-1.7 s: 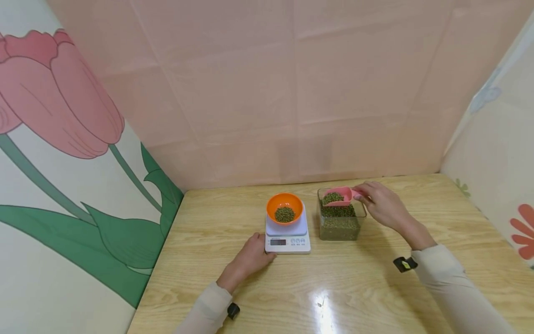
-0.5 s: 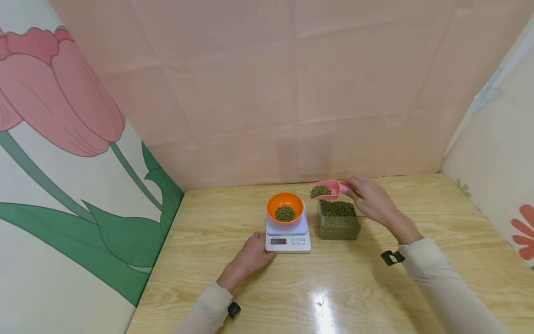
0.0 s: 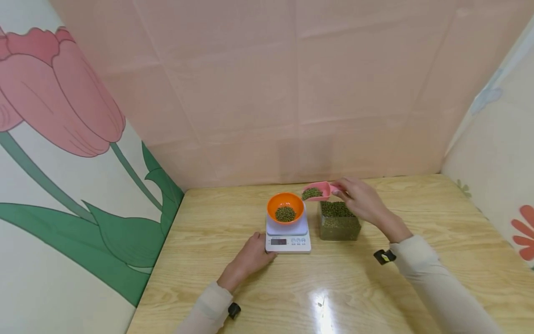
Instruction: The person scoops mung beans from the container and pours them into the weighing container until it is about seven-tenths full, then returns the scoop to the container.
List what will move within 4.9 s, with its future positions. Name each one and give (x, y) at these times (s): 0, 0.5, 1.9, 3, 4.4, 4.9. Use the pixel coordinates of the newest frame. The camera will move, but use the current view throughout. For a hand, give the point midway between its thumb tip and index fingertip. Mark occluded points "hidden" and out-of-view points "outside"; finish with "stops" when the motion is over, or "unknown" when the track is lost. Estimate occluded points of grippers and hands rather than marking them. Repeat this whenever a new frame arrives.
pink plastic scoop: (319, 191) (313, 193) (305, 198) stops
right hand: (342, 189) (335, 190) (327, 193) (324, 194) (325, 193) (328, 193)

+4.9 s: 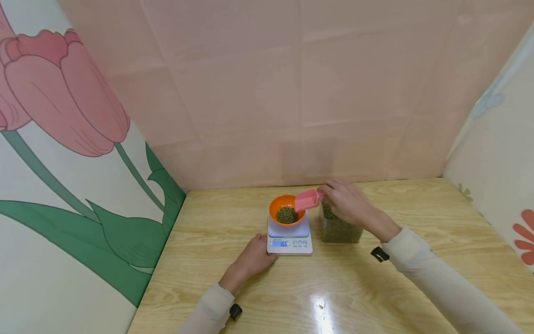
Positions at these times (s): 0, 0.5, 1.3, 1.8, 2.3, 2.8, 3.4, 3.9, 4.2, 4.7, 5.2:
pink plastic scoop: (307, 199) (315, 196) (330, 194) (337, 194) (345, 199) (348, 200) (348, 204) (346, 205) (344, 206) (342, 206) (339, 207)
right hand: (330, 195) (338, 194) (354, 191) (362, 191) (368, 195) (370, 196) (367, 200) (366, 201) (363, 202) (360, 200) (356, 201)

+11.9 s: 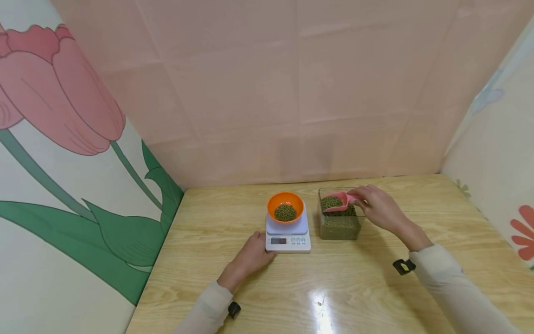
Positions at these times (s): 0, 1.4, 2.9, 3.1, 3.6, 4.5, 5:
pink plastic scoop: (336, 201) (340, 196) (332, 191) (328, 191) (320, 190) (310, 193) (307, 194)
right hand: (360, 198) (365, 194) (357, 189) (353, 189) (343, 189) (334, 189) (330, 191)

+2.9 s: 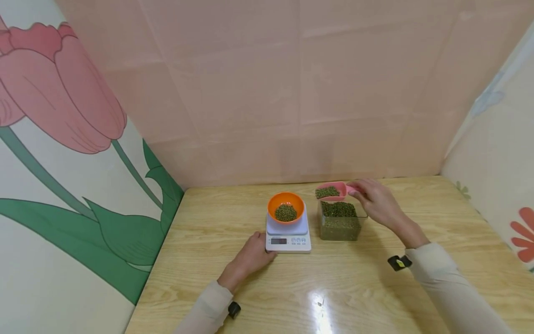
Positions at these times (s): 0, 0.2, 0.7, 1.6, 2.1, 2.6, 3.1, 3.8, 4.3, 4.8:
pink plastic scoop: (333, 191) (329, 191) (320, 190) (311, 193) (308, 195) (306, 196) stops
right hand: (358, 189) (353, 190) (344, 190) (334, 190) (331, 192) (330, 192) (329, 192) stops

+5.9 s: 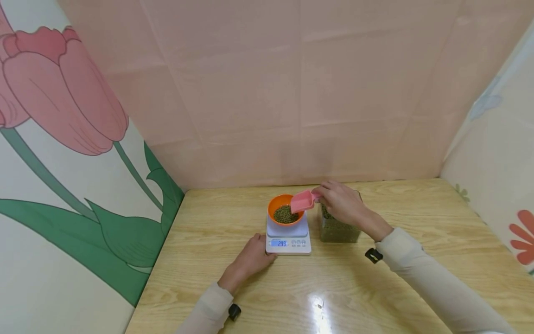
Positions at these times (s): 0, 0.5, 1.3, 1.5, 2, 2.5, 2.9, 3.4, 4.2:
pink plastic scoop: (303, 201) (305, 200) (313, 197) (318, 196) (326, 196) (335, 194) (341, 194) (347, 196) (348, 200)
right hand: (325, 197) (327, 196) (338, 194) (343, 193) (351, 192) (361, 191) (367, 191) (372, 193) (373, 197)

